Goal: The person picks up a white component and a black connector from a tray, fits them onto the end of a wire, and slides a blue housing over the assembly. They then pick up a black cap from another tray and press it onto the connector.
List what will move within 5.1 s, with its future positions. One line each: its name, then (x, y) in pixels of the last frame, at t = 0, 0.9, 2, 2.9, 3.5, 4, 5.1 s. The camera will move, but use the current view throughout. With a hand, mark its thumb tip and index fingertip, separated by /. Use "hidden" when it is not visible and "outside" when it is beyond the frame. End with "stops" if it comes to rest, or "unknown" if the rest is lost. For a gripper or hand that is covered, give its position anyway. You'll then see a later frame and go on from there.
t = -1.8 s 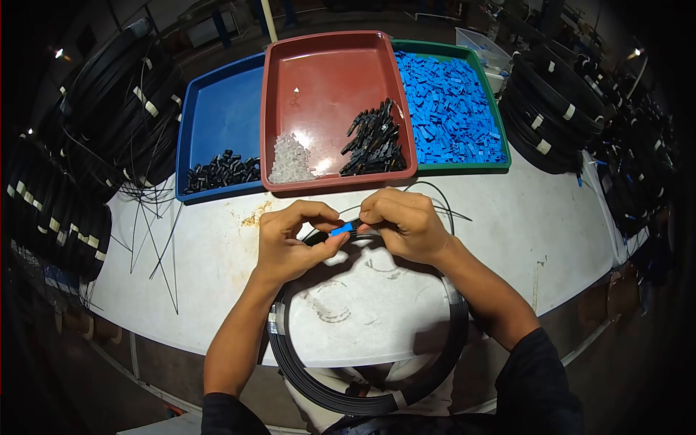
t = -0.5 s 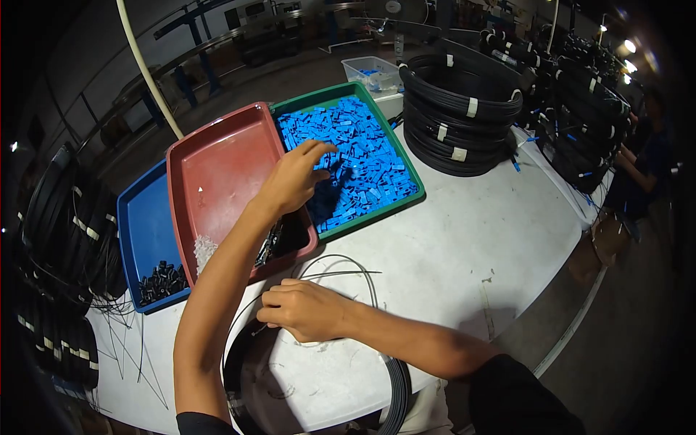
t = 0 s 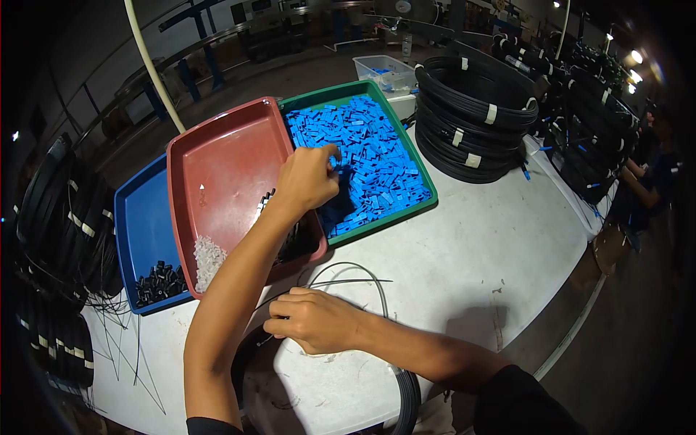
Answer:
blue connector housing: hidden (234, 319) (254, 341) (259, 334) (248, 333) hidden hidden
black connector: hidden (261, 318) (270, 332) (270, 330) (264, 330) stops
coil of black wire: (324, 386) (304, 409) stops
left hand: (333, 174)/(336, 156) (239, 325)/(229, 315) (264, 340)/(236, 318) (266, 338)/(239, 318) (254, 336)/(236, 314) (258, 339)/(253, 330) (259, 338)/(254, 332)
right hand: (285, 336)/(277, 332) (276, 318)/(266, 313) (278, 332)/(270, 330) (274, 335)/(268, 328) (270, 331)/(263, 322) (283, 328)/(267, 327) (276, 327)/(268, 323)

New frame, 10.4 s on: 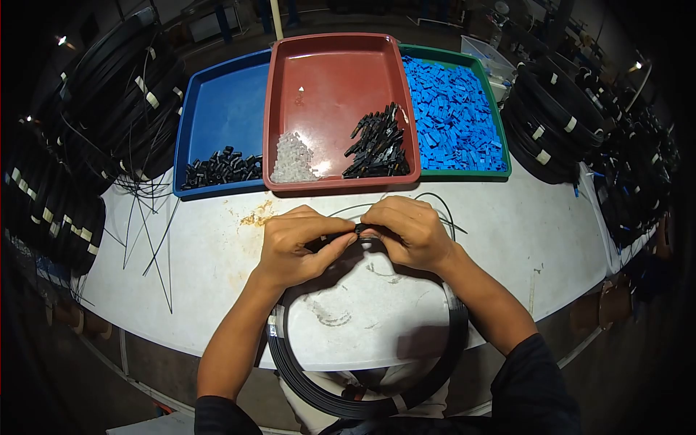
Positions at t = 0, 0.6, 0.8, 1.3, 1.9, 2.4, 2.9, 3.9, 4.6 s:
right hand: (367, 233)/(366, 221) (364, 236)/(366, 225) (364, 234)/(366, 224) (363, 234)/(367, 226) (362, 232)/(364, 224) (362, 230)/(365, 220) (364, 231)/(366, 223) (382, 234)/(374, 230) (377, 237)/(374, 231)

